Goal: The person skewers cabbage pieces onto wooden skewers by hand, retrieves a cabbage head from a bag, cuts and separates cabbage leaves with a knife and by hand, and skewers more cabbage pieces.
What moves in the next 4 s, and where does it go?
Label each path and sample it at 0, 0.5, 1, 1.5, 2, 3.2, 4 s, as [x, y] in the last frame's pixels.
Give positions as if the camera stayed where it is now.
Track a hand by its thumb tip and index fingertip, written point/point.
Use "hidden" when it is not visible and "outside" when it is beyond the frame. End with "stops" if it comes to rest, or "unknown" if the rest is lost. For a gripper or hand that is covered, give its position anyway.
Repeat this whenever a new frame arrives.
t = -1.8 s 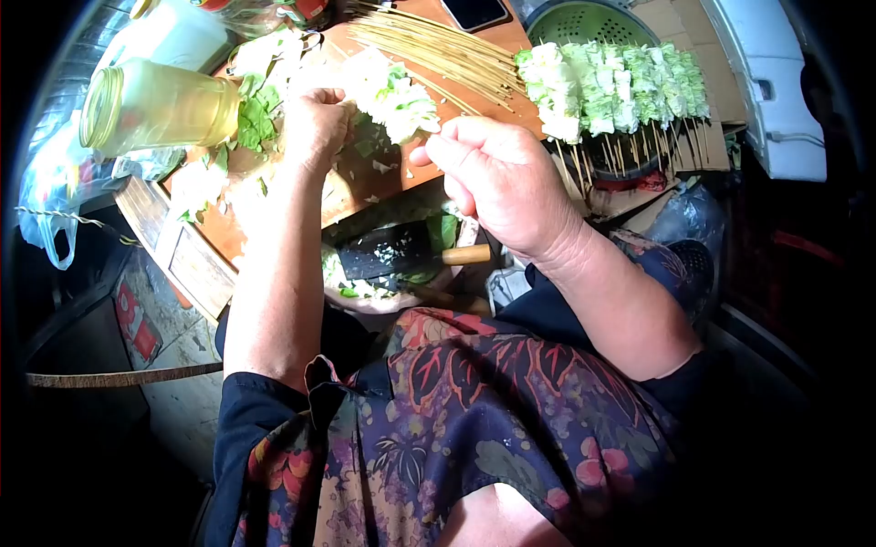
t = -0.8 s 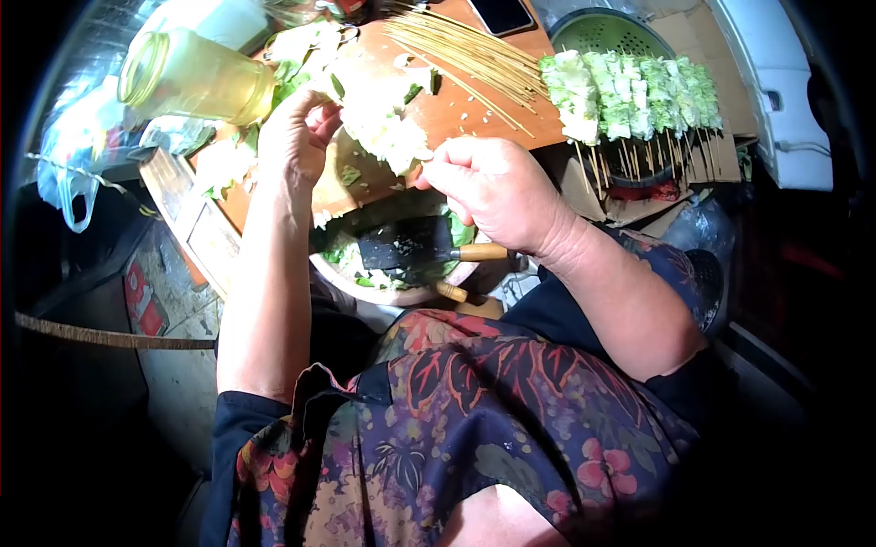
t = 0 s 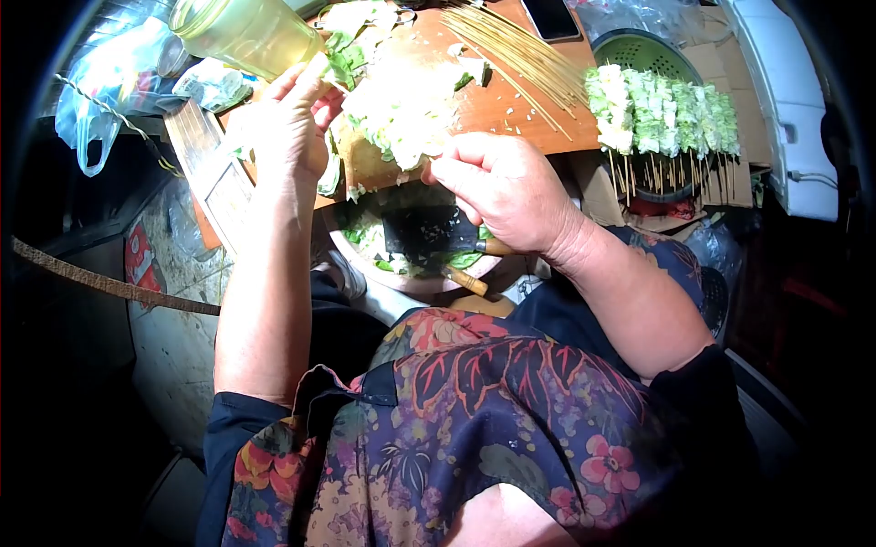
wooden skewer loaded with cabbage: [397, 123] [405, 118] [406, 102] [481, 42] [512, 52] [406, 96] [376, 113]
left hand: [322, 68]/[315, 64] [328, 69]/[322, 53] [342, 73]/[349, 60] [393, 60]/[392, 57] [455, 77]/[439, 71] [322, 50]/[335, 42] [305, 61]/[343, 53]
right hand: [443, 167]/[448, 193] [445, 162]/[453, 183] [448, 149]/[447, 167] [525, 97]/[504, 111] [565, 96]/[541, 108] [457, 152]/[448, 174] [430, 167]/[431, 181]

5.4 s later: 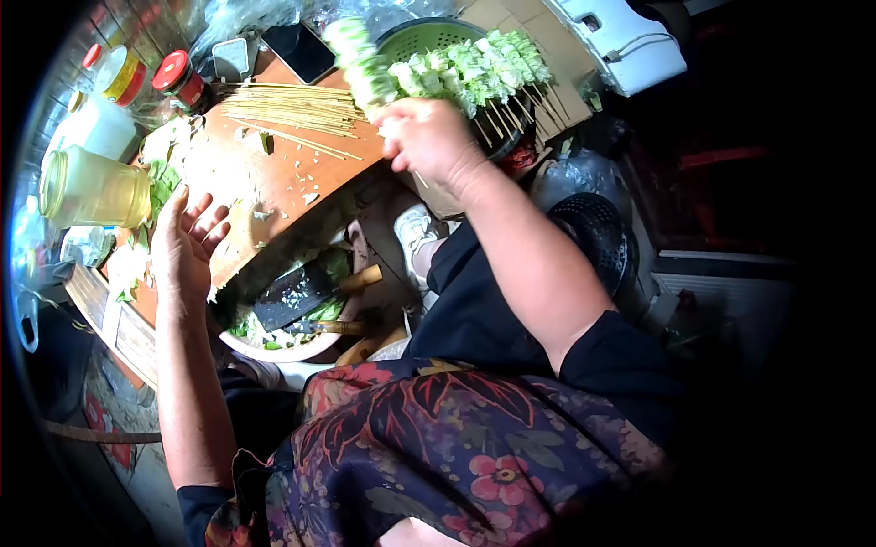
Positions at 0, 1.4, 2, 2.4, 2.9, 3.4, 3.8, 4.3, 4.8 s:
wooden skewer loaded with cabbage: [361, 66] [311, 186] [316, 184] [358, 101] [433, 83] [414, 88] [410, 96] [422, 88] [414, 93]
left hand: [180, 192]/[191, 186] [165, 256]/[157, 241] [185, 258]/[177, 240] [190, 251]/[183, 233] [199, 245]/[195, 227] stops
right hand: [387, 123]/[374, 124] [422, 134]/[426, 127] [365, 219]/[366, 218] [394, 164]/[391, 167] [427, 143]/[432, 142] [408, 148]/[408, 150] stops

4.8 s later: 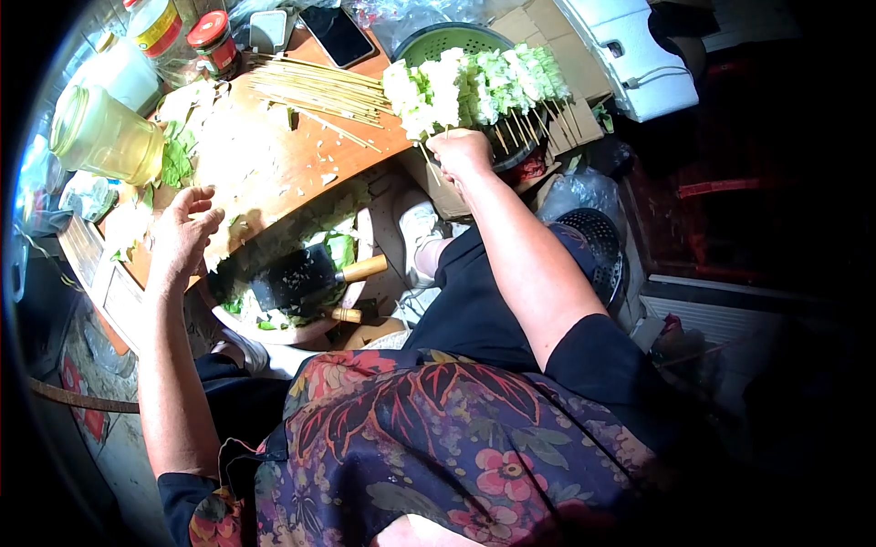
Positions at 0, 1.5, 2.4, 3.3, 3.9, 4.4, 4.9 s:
wooden skewer loaded with cabbage: [446, 92] [436, 93] [405, 102] stops
cleaver with wooden handle: [309, 276] [309, 276] [309, 276] [301, 273] [224, 177] [223, 228] [224, 224]
stack of cabbage leaves: [219, 242] [219, 242] hidden [177, 240] [207, 220] stops
left hand: [218, 211]/[211, 193] [428, 121]/[422, 88] [224, 192]/[207, 157] [173, 249]/[174, 243] [186, 220]/[164, 207] [188, 218]/[192, 219] [189, 217]/[190, 217]
right hand: [429, 143]/[429, 148] [467, 148]/[466, 149] [400, 172]/[401, 164] [358, 271]/[352, 260] [348, 239]/[320, 233] [270, 261]/[280, 238] [265, 248]/[283, 229]

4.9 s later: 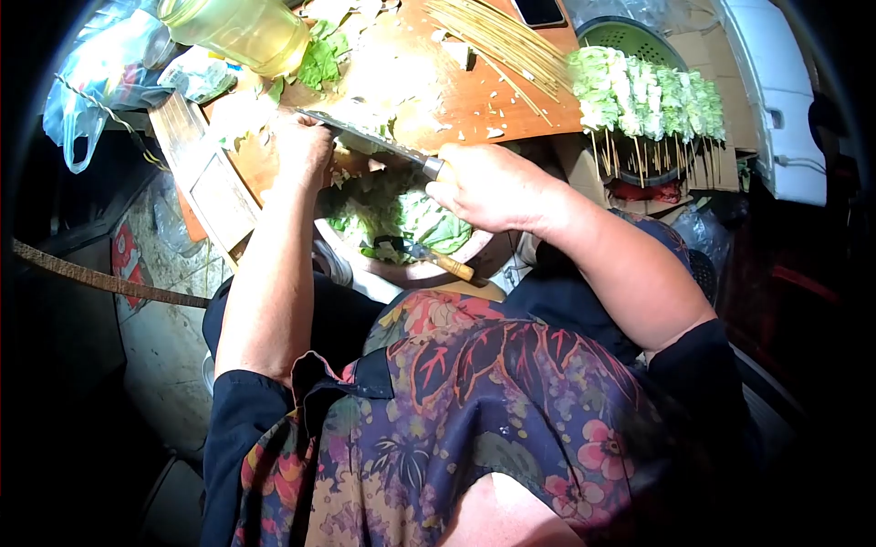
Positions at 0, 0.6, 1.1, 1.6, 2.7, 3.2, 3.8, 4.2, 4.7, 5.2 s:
cleaver with wooden handle: [383, 145] [365, 135] [401, 124] [425, 125] [387, 138] [426, 107] [411, 127] [404, 121] [393, 122] [394, 136]
stack of cabbage leaves: [356, 129] [357, 127] [333, 135] [328, 139] [335, 136] [375, 115] [380, 114] [382, 113] [376, 119] [375, 122]
left hand: [328, 123]/[330, 124] [337, 126]/[335, 123] [312, 144]/[308, 146] [321, 152]/[314, 162] [329, 143]/[320, 155] [368, 121]/[363, 126] [371, 116]/[362, 123] [373, 121]/[364, 126] [359, 126]/[352, 130] [360, 130]/[355, 130]
right hand: [435, 189]/[455, 173] [409, 173]/[425, 159] [441, 180]/[453, 170] [484, 158]/[491, 140] [431, 183]/[444, 173] [461, 161]/[475, 160] [455, 176]/[470, 169] [439, 163]/[456, 168] [438, 175]/[448, 171] [437, 184]/[452, 183]

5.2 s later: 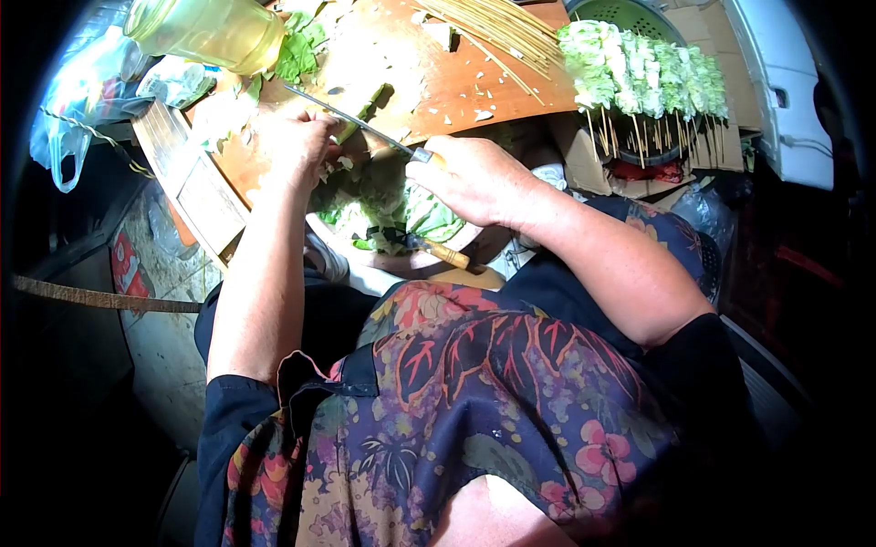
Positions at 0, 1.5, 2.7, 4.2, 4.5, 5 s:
cleaver with wooden handle: [365, 126] [424, 207] stops
stack of cabbage leaves: [350, 112] [363, 97] stops
wooden skewer with pale cabbage pieces: hidden hidden [454, 117] [408, 94] [402, 96] [387, 125]
left hand: [338, 121]/[333, 121] [293, 109]/[280, 93] [315, 100]/[313, 96] [312, 95]/[314, 80] [347, 107]/[337, 101] [322, 98]/[322, 98]
right hand: [409, 174]/[429, 171] [465, 181]/[470, 173] [501, 161]/[511, 160] [433, 114]/[447, 130] [432, 119]/[442, 129] [429, 157]/[443, 161]

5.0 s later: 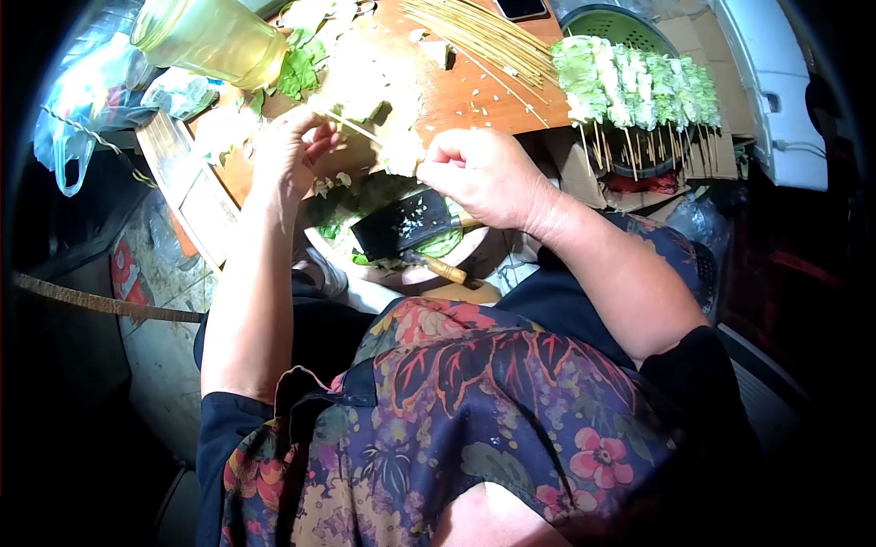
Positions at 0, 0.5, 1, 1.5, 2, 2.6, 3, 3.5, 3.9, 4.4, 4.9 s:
wooden skewer with pale cabbage pieces: [385, 144] [370, 154] [387, 123] [399, 108] [412, 97] [388, 123] [388, 125] [407, 110] [460, 73] [539, 41] [513, 63]
left hand: [322, 115]/[322, 115] [299, 115]/[297, 104] [371, 147]/[368, 110] [320, 103]/[324, 88] [377, 115]/[352, 117] [316, 78]/[317, 75] [321, 73]/[313, 60] [365, 93]/[374, 74] [374, 55]/[376, 43] [434, 51]/[424, 40] [432, 48]/[426, 46]
right hand: [424, 174]/[438, 178] [411, 184]/[425, 189] [412, 160]/[426, 171] [431, 139]/[439, 158] [450, 132]/[454, 149] [433, 160]/[443, 170] [430, 166]/[440, 175] [442, 150]/[454, 165] [489, 116]/[487, 133] [564, 86]/[550, 99] [546, 108]/[537, 125]

